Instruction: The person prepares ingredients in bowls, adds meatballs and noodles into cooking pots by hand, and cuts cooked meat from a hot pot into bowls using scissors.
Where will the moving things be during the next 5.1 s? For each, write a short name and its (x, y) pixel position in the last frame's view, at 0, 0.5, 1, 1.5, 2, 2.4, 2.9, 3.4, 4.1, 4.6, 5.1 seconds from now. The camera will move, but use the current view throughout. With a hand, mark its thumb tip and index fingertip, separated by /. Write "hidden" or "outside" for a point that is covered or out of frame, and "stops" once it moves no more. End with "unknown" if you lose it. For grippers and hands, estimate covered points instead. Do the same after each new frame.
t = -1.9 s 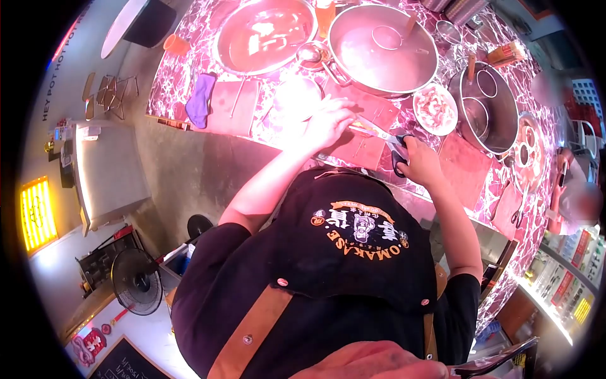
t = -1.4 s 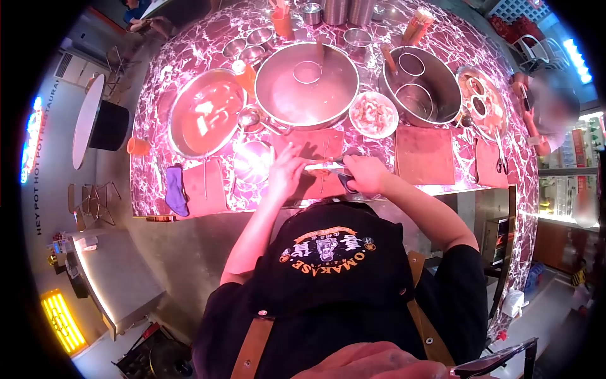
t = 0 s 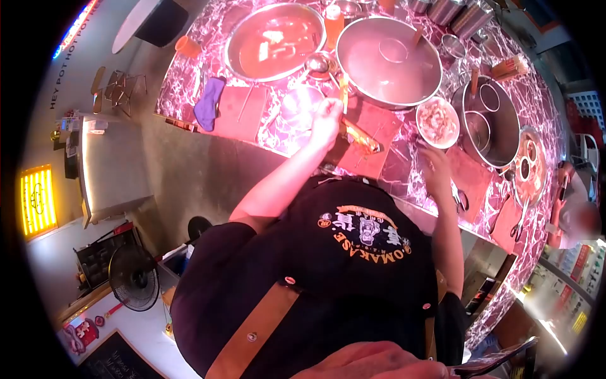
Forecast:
instant noodle wrapper: (362, 137) (349, 137) (341, 133) (346, 129) (357, 128) (366, 124) (382, 244) (415, 338) hidden hidden hidden
cut strip of noodle wrapper: (345, 92) (340, 95) (305, 91) (320, 92) (318, 88) (329, 93) hidden hidden hidden hidden hidden
block of dried noodles: hidden hidden (355, 133) (359, 125) (387, 68) (383, 85) (383, 85) hidden hidden hidden hidden
left hand: (341, 103)/(342, 104) (340, 108)/(344, 109) (314, 103)/(318, 105) (332, 100)/(342, 103) (333, 98)/(339, 102) (343, 105)/(352, 112) (408, 243)/(416, 239) (362, 210)/(363, 207) (390, 259)/(387, 256) (397, 301)/(399, 295) (373, 221)/(373, 216)
right hand: (430, 166)/(426, 156) (365, 136)/(361, 127) (357, 141)/(362, 133) (361, 131)/(368, 122) (393, 72)/(399, 66) (391, 92)/(397, 79) (382, 260)/(385, 260) (406, 336)/(403, 336) (274, 347)/(273, 346) (323, 356)/(324, 356) (371, 349)/(374, 347)

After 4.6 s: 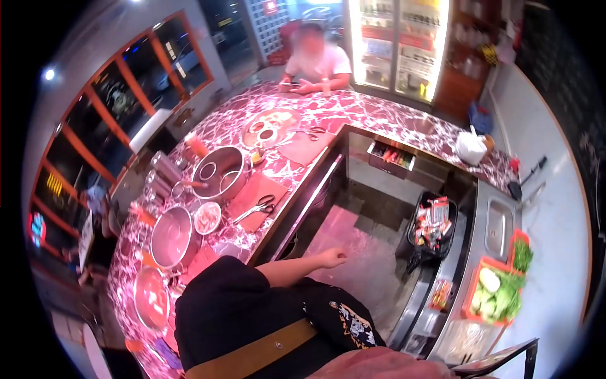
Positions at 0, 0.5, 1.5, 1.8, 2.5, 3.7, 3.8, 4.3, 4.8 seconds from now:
long black-handled scissors: (311, 133) (311, 133) hidden hidden (305, 119) (287, 108) (287, 108) (294, 99) (304, 96)
thin metal skewer: hidden hidden (208, 264) (214, 245) (232, 196) hidden hidden (268, 116) (276, 116)
left hand: (347, 260)/(345, 258) (274, 279)/(272, 278) (215, 268)/(213, 272) (225, 274)/(227, 279) (245, 194)/(245, 197) (254, 117)/(255, 119) (257, 119)/(258, 122) (269, 117)/(270, 117) (273, 119)/(274, 121)
right hand: (458, 331)/(461, 329) (434, 278)/(434, 274) (321, 143)/(322, 144) (314, 142)/(316, 140) (311, 119)/(308, 116) (288, 107)/(288, 107) (288, 108)/(287, 107) (301, 97)/(297, 96) (309, 92)/(307, 92)

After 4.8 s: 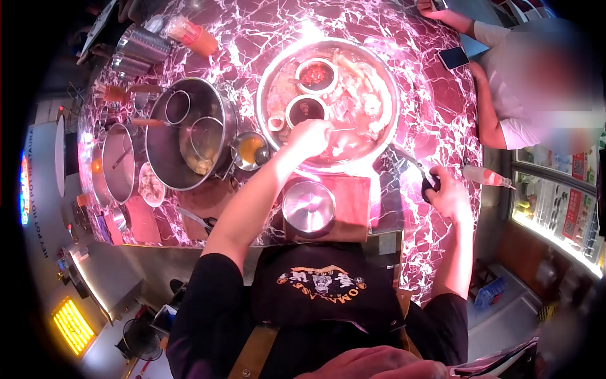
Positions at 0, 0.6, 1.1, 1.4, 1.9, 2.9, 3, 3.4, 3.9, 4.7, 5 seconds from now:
long black-handled scissors: (419, 171) (406, 114) (417, 121) (419, 109) (403, 101) (329, 256) (326, 254) (328, 257) (327, 239) (394, 137) (387, 125)
thin metal skewer: (341, 130) (346, 111) (349, 99) (347, 105) (343, 110) (275, 220) (277, 221) (278, 224) (272, 232) (331, 118) (352, 108)
left hand: (328, 129)/(331, 128) (356, 70)/(354, 72) (348, 101)/(353, 101) (347, 106)/(351, 104) (340, 111)/(343, 109) (267, 229)/(273, 228) (268, 230)/(274, 230) (269, 230)/(273, 232) (258, 238)/(262, 238) (319, 124)/(319, 121) (341, 112)/(344, 113)
right hand: (430, 188)/(435, 170) (418, 130)/(427, 116) (425, 138)/(430, 120) (426, 124)/(432, 104) (418, 111)/(416, 104) (336, 274)/(342, 256) (329, 272)/(338, 253) (332, 279)/(344, 260) (331, 255)/(337, 239) (399, 155)/(408, 143) (399, 144)/(402, 132)

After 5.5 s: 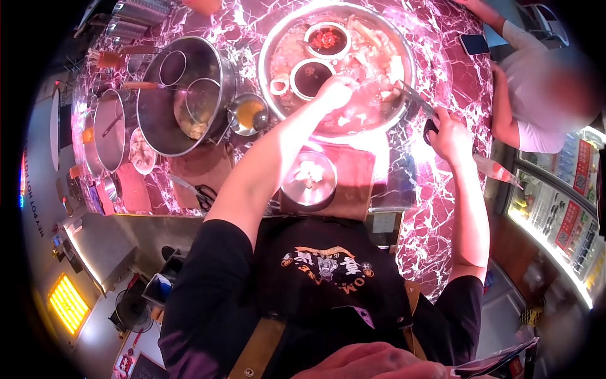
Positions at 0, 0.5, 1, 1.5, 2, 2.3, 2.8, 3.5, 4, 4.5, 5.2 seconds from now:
long black-handled scissors: (424, 107) (419, 105) (412, 87) (420, 92) (404, 88) (407, 86) (418, 128) (320, 221) (313, 227) (322, 233) (313, 222)
thin metal skewer: (364, 84) (361, 87) (357, 76) (368, 74) (361, 76) (362, 76) (345, 95) (278, 202) (267, 215) (264, 210) (268, 210)
left hand: (353, 88)/(357, 87) (353, 94)/(358, 92) (346, 81)/(348, 80) (359, 79)/(361, 76) (353, 81)/(357, 78) (352, 80)/(357, 76) (329, 105)/(335, 99) (267, 209)/(272, 202) (255, 222)/(259, 216) (251, 218)/(255, 210) (256, 218)/(260, 210)
right hand: (434, 129)/(438, 111) (426, 127)/(431, 107) (421, 108)/(425, 91) (427, 112)/(433, 93) (410, 107)/(415, 91) (413, 107)/(421, 89) (423, 161)/(435, 134) (331, 244)/(330, 229) (316, 249)/(329, 230) (328, 256)/(338, 236) (316, 241)/(330, 221)

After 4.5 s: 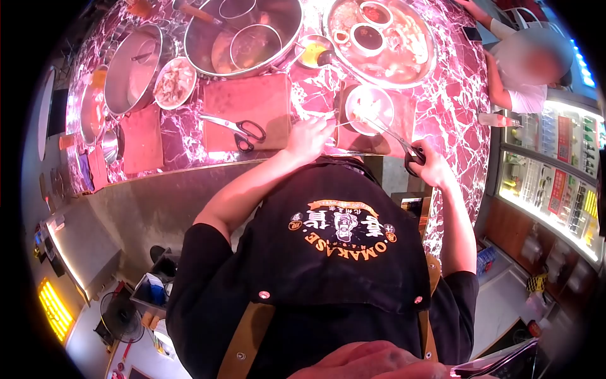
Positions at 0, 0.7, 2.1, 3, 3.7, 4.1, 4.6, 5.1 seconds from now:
long black-handled scissors: (401, 143) (388, 138) (402, 137) (450, 56) (447, 53) (444, 49) (448, 51) (459, 71)
thin metal skewer: (343, 124) (348, 123) (352, 116) (404, 37) (412, 41) (406, 32) (410, 38) (402, 43)
left hand: (325, 135)/(332, 125) (333, 133)/(339, 123) (338, 119)/(341, 117) (395, 37)/(393, 40) (404, 43)/(405, 45) (398, 33)/(400, 37) (405, 39)/(406, 38) (395, 44)/(394, 43)
right hand: (411, 163)/(414, 146) (394, 154)/(403, 137) (418, 158)/(415, 139) (459, 69)/(461, 62) (454, 63)/(456, 56) (455, 59)/(454, 55) (454, 60)/(456, 52) (469, 91)/(470, 75)

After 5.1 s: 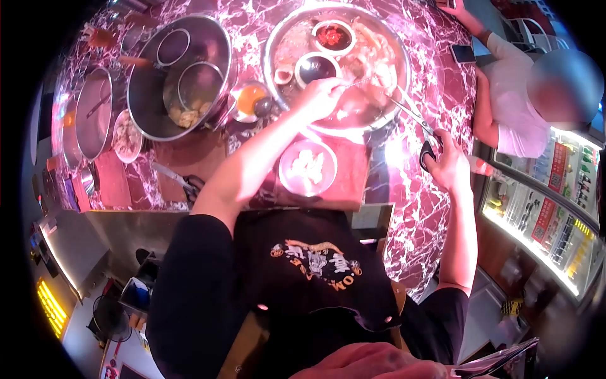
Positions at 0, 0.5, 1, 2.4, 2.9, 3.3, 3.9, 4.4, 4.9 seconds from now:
long black-handled scissors: (422, 126) (340, 212) (327, 215) (327, 209) (385, 109) (383, 38) (373, 30) (375, 18) (380, 14)
thin metal skewer: (352, 85) (276, 184) (273, 194) (276, 188) (280, 36) (306, 34) (282, 34) (307, 27) (321, 23)
left hand: (341, 89)/(343, 85) (265, 189)/(269, 182) (261, 199)/(265, 193) (259, 191)/(262, 186) (270, 46)/(271, 48) (296, 38)/(295, 40) (273, 40)/(273, 42) (299, 35)/(299, 34) (311, 30)/(311, 32)
right hand: (431, 155)/(437, 131) (356, 232)/(353, 213) (334, 239)/(344, 216) (349, 233)/(346, 213) (401, 137)/(402, 112) (398, 54)/(397, 38) (380, 30)/(380, 25) (385, 25)/(377, 12) (390, 26)/(384, 11)

